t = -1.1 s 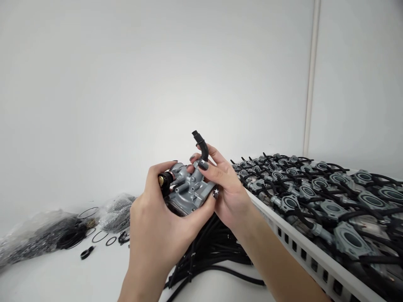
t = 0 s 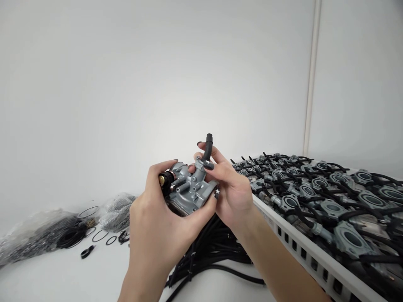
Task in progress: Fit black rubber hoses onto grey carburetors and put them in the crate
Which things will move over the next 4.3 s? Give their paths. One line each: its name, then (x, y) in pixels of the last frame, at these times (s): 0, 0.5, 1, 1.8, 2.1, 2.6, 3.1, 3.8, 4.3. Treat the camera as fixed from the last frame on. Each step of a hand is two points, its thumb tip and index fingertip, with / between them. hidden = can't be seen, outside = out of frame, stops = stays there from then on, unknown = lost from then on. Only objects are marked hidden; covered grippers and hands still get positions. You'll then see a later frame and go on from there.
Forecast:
right hand: (206, 166)/(204, 145) (206, 164)/(204, 145) (206, 165)/(204, 146) (197, 164)/(200, 146) (196, 165)/(200, 146) (204, 166)/(204, 145) (206, 166)/(204, 146) (201, 166)/(204, 144) (199, 165)/(202, 146)

